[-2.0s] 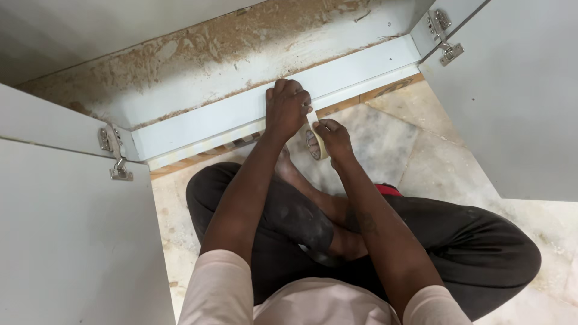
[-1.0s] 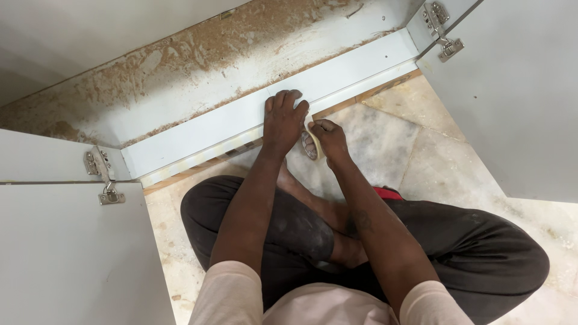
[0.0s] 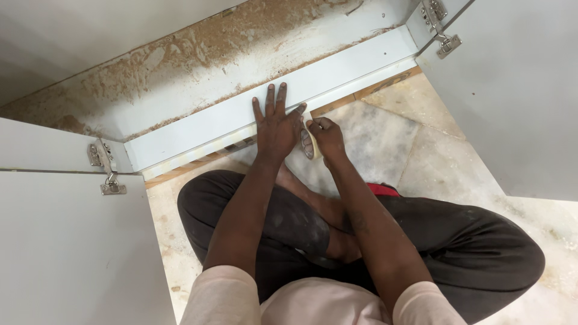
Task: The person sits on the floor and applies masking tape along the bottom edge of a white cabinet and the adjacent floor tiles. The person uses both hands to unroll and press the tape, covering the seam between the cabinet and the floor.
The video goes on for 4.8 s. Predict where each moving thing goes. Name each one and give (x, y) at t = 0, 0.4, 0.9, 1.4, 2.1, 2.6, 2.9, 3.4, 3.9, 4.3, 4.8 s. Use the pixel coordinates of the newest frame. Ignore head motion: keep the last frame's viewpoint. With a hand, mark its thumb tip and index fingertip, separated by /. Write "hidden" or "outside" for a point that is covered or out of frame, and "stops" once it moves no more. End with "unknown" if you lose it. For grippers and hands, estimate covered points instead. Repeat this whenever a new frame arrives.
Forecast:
roll of cream masking tape: (309, 143) (309, 152) (306, 150) (295, 153) (333, 146) (326, 140) (324, 131) stops
left hand: (302, 119)/(303, 108) (304, 118)/(300, 109) (301, 120)/(297, 110) (300, 114)/(297, 110) (322, 136)/(311, 117) (326, 129)/(319, 128) (318, 105)/(315, 103) (314, 101)/(314, 93) (315, 103)/(312, 95) (317, 102)/(313, 86) (318, 115)/(315, 103)
right hand: (308, 121)/(305, 125) (308, 129)/(306, 136) (303, 126)/(301, 130) (296, 131)/(296, 136) (330, 144)/(330, 129) (323, 142)/(334, 122) (321, 122)/(327, 114) (320, 113)/(316, 116) stops

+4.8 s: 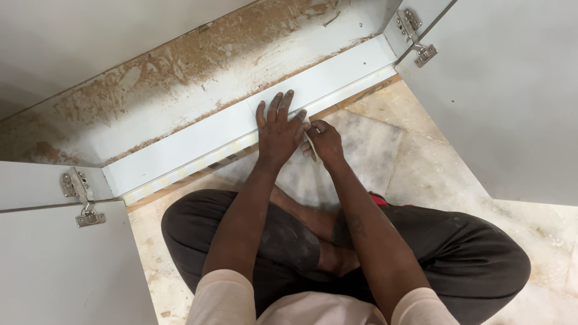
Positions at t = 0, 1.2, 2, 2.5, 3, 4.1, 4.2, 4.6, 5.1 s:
roll of cream masking tape: (311, 145) (312, 154) (307, 151) (345, 142) (329, 144) (335, 139) (335, 139) (331, 140) (330, 141)
left hand: (306, 126)/(303, 115) (305, 122)/(300, 114) (298, 117)/(296, 117) (287, 118)/(294, 106) (327, 135)/(316, 123) (322, 98)/(319, 92) (322, 98)/(318, 92) (320, 101)/(317, 97) (319, 99)/(317, 97)
right hand: (307, 125)/(303, 128) (308, 130)/(306, 138) (305, 128)/(305, 134) (348, 127)/(345, 123) (322, 144)/(328, 112) (335, 119)/(331, 124) (336, 119)/(331, 122) (329, 117)/(328, 128) (328, 118)/(328, 128)

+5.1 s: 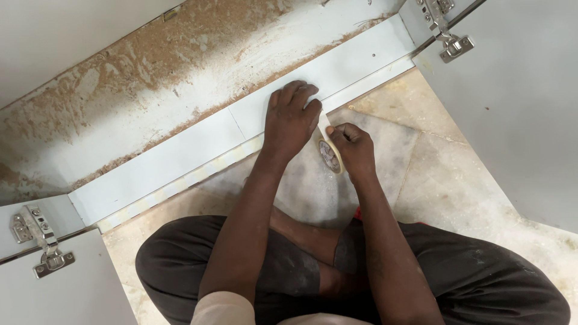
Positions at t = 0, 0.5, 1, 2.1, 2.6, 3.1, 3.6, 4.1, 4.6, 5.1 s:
roll of cream masking tape: (331, 154) (332, 155) (334, 157) (328, 154) (321, 148) (360, 140) (347, 141) (350, 142) (347, 138) (349, 137)
left hand: (317, 108)/(315, 106) (314, 107)/(319, 96) (319, 126)/(322, 112) (321, 122)/(317, 115) (321, 115)/(318, 114) (308, 120)/(316, 106) (341, 136)/(332, 125) (338, 112)/(336, 112) (344, 101)/(342, 95) (333, 106)/(344, 99)
right hand: (328, 128)/(328, 139) (330, 128)/(328, 138) (333, 131)/(331, 139) (328, 129)/(323, 133) (316, 129)/(314, 134) (367, 127)/(368, 117) (346, 143)/(347, 116) (346, 134)/(358, 115) (349, 124)/(350, 118) (350, 121)/(351, 116)

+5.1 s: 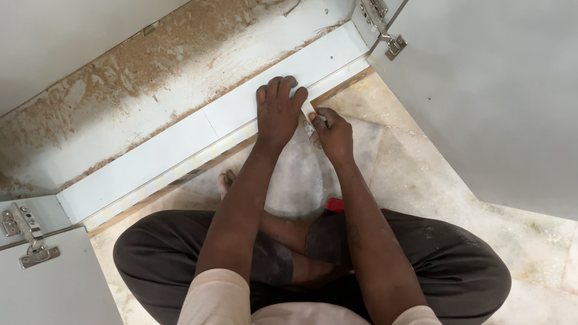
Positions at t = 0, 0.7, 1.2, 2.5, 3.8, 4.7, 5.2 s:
roll of cream masking tape: (312, 129) (313, 130) (317, 133) (307, 142) (309, 131) (330, 128) (332, 124)
left hand: (295, 101)/(302, 94) (300, 110)/(301, 98) (306, 107)/(301, 100) (300, 105)/(300, 104) (303, 125)/(304, 122) (320, 92)/(317, 85) (317, 92)/(317, 86)
right hand: (311, 114)/(314, 111) (312, 116)/(314, 113) (313, 114)/(319, 111) (305, 118)/(308, 124) (303, 143)/(317, 117) (329, 111)/(326, 108) (331, 107)/(328, 105)

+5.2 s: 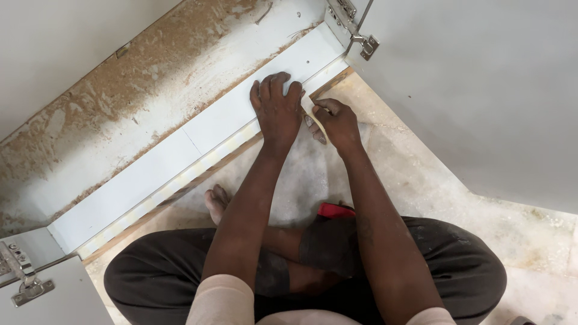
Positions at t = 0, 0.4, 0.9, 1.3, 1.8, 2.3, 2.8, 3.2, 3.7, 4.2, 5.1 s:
roll of cream masking tape: (317, 125) (317, 127) (320, 128) (320, 127) (320, 127) (324, 134) (323, 136) (322, 130) (319, 131) (339, 126) (323, 158)
left hand: (298, 94)/(297, 88) (296, 94)/(298, 86) (299, 95)/(298, 83) (303, 107)/(303, 93) (307, 110)/(308, 87) (309, 104)/(304, 91) (311, 101)/(301, 93) (306, 98)/(299, 95) (306, 96)/(299, 100) (300, 96)/(298, 93) (281, 193)/(277, 175)
right hand: (315, 108)/(312, 106) (315, 109)/(311, 107) (317, 109)/(314, 107) (318, 108)/(315, 108) (319, 109)/(316, 110) (319, 110)/(317, 115) (316, 111)/(317, 120) (312, 106)/(313, 114) (313, 106)/(313, 113) (347, 105)/(344, 105) (316, 164)/(329, 146)

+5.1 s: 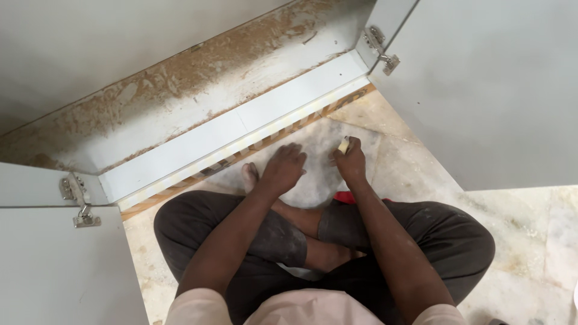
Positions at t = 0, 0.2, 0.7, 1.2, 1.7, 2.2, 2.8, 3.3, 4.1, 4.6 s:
roll of cream masking tape: (342, 148) (339, 149) (336, 147) (335, 142) (333, 143) (334, 145) (332, 146) stops
left hand: (304, 170)/(303, 154) (303, 164)/(305, 146) (312, 135)/(315, 127) (333, 90)/(332, 85) (327, 86)/(329, 78) (305, 97)/(304, 81) (284, 122)/(278, 102) (279, 121)/(278, 103) (276, 121)/(270, 108) (263, 125)/(252, 106)
right hand: (337, 151)/(348, 139) (333, 152)/(346, 140) (329, 148)/(340, 138) (329, 143)/(339, 133) (327, 145)/(336, 135) (328, 147)/(336, 136) (326, 148)/(334, 137) stops

